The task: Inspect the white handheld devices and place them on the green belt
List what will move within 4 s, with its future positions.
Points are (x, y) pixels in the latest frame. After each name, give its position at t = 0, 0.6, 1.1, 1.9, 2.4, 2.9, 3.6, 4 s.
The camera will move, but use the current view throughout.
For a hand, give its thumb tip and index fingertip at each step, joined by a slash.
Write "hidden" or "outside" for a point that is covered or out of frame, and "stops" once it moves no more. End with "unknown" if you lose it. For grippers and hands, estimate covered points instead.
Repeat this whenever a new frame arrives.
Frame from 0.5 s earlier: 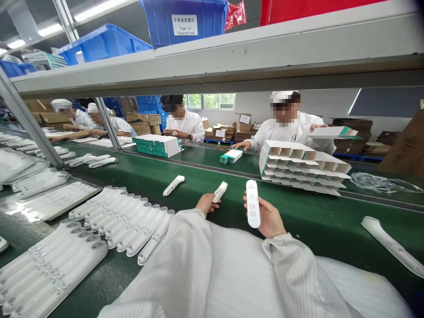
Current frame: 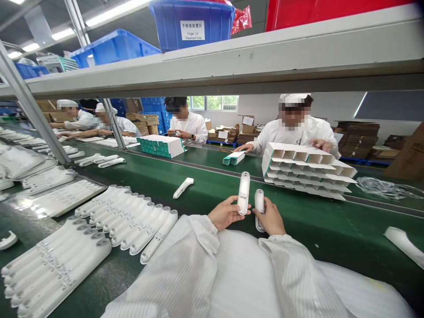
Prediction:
white handheld device: (260, 210) (314, 230) stops
white handheld device: (244, 193) (250, 196) (257, 199) (255, 205) (258, 210) (253, 216) (278, 217) (278, 217)
white handheld device: (184, 187) (184, 187) (184, 187) (225, 193) (241, 193) (240, 197) (252, 202) (255, 208)
left hand: (243, 207)/(244, 200) (248, 212)/(252, 199) (255, 222)/(251, 199) (220, 194)/(224, 197) (240, 201)/(243, 197) (242, 205)/(244, 197) (255, 219)/(246, 191) (234, 193)/(238, 198)
right hand: (255, 209)/(261, 200) (254, 198)/(250, 200) (257, 197)/(254, 198) (256, 198)/(250, 197) (251, 205)/(259, 198) (252, 212)/(256, 205) (255, 196)/(249, 194) (259, 197)/(251, 191)

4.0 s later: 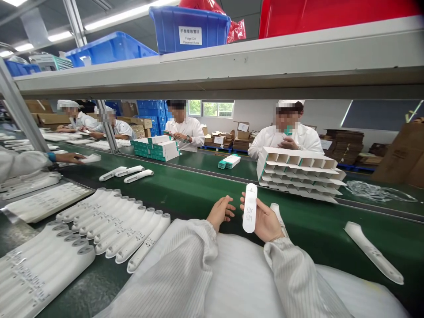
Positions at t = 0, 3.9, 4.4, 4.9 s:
white handheld device: (250, 208) (354, 258) stops
left hand: (229, 195)/(233, 201) (272, 239)/(267, 245) (276, 244)/(263, 250) (223, 188)/(226, 183)

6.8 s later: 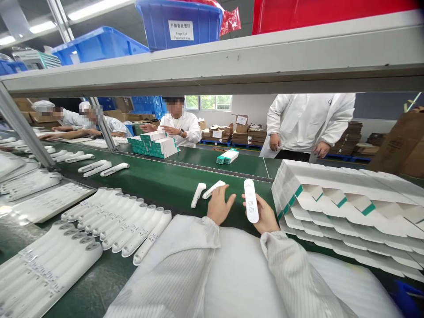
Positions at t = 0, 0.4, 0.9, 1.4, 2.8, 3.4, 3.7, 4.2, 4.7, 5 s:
white handheld device: (251, 201) (257, 200) (260, 201) (268, 201) (328, 224) stops
white handheld device: (213, 189) (225, 191) (240, 192) (243, 192) (261, 198) (271, 201) (284, 199) (284, 205) (292, 211) (292, 211)
white handheld device: (198, 194) (198, 194) (198, 194) (198, 194) (240, 198) (242, 195) (245, 194) (246, 196) (248, 199) (265, 200)
left hand: (232, 197)/(229, 187) (221, 198)/(223, 199) (237, 203)/(239, 198) (243, 210)/(244, 195) (239, 202)/(242, 202) (242, 201)/(246, 200) (247, 205)/(252, 196) (254, 213)/(255, 197) (265, 222)/(253, 192) (251, 207)/(253, 198)
right hand: (254, 193)/(247, 193) (258, 193)/(250, 190) (257, 194)/(256, 193) (265, 204)/(266, 198) (267, 193)/(255, 188) (273, 195)/(266, 195) (284, 202)/(285, 197) (284, 211)/(289, 203) (267, 190)/(257, 188) (278, 190)/(268, 184)

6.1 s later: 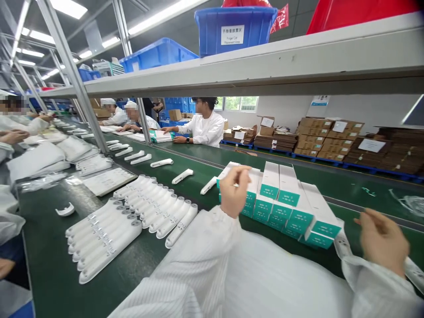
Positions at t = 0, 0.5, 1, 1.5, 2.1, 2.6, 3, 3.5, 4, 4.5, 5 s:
white handheld device: (209, 185) (209, 185) (223, 188) (228, 187) (241, 177) (251, 183) (265, 191) (274, 200) (272, 199) (281, 208) (388, 258)
white handheld device: (182, 176) (182, 176) (182, 176) (182, 176) (182, 176) (182, 176) (182, 176) (182, 176) (250, 196) (266, 192) (268, 193)
left hand: (245, 173)/(250, 171) (210, 183)/(209, 178) (222, 192)/(224, 194) (232, 194)/(233, 194) (239, 190)/(242, 185) (246, 195)/(249, 191) (257, 204)/(261, 196) (255, 201)/(250, 190) (239, 196)/(243, 201) (256, 201)/(259, 199) (262, 212)/(260, 196)
right hand: (361, 216)/(363, 209) (270, 213)/(264, 213) (225, 258)/(216, 264) (222, 260)/(216, 266) (234, 229)/(231, 235) (257, 192)/(252, 190) (266, 194)/(260, 191) (273, 195)/(268, 193) (275, 196)/(267, 188) (274, 209)/(282, 203) (264, 195)/(266, 192)

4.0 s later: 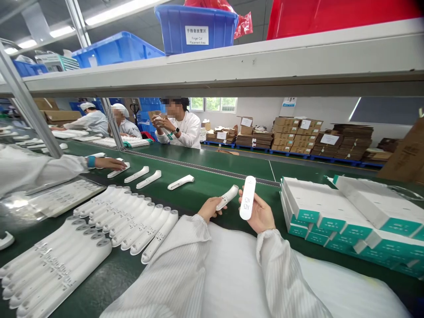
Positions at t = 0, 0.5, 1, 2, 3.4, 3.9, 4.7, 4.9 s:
white handheld device: (247, 198) (259, 204) (339, 237) (339, 237) (339, 237) (339, 237) hidden hidden
white handheld device: (227, 197) (236, 193) (239, 193) (252, 203) (310, 237) stops
white handheld device: (181, 182) (181, 182) (181, 182) (227, 194) (251, 194) (246, 201) (258, 210) (260, 207)
left hand: (221, 197)/(225, 202) (236, 201)/(239, 198) (242, 211)/(240, 195) (216, 195)/(222, 198) (248, 215)/(244, 196) (230, 197)/(230, 199) (229, 207)/(232, 205) (230, 209)/(233, 207)
right hand: (253, 194)/(245, 187) (254, 206)/(261, 199) (243, 194)/(245, 191) (249, 197)/(247, 192) (250, 194)/(248, 193) (253, 196)/(246, 191) (259, 211)/(260, 207) (259, 205)/(261, 198)

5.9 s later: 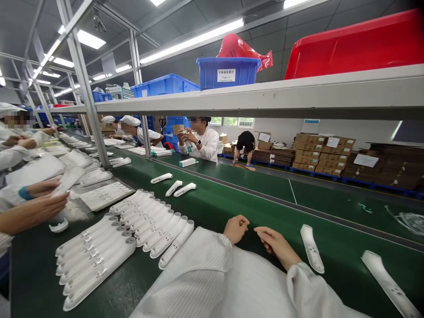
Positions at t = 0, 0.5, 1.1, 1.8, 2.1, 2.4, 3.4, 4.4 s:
white handheld device: (185, 189) (185, 189) (185, 189) (185, 189) (185, 189) (185, 189) (286, 219) (292, 226)
left hand: (246, 225)/(249, 225) (250, 233)/(255, 233) (253, 237)/(258, 237) (253, 238)/(257, 239) (238, 216)/(239, 206) (213, 208)/(212, 201) (272, 233)/(272, 224) (244, 219)/(238, 206)
right hand: (258, 232)/(255, 233) (256, 241)/(252, 244) (258, 242)/(254, 247) (258, 237)/(254, 242) (259, 236)/(255, 240) (258, 236)/(254, 241) (274, 218)/(269, 218) (285, 218)/(276, 215)

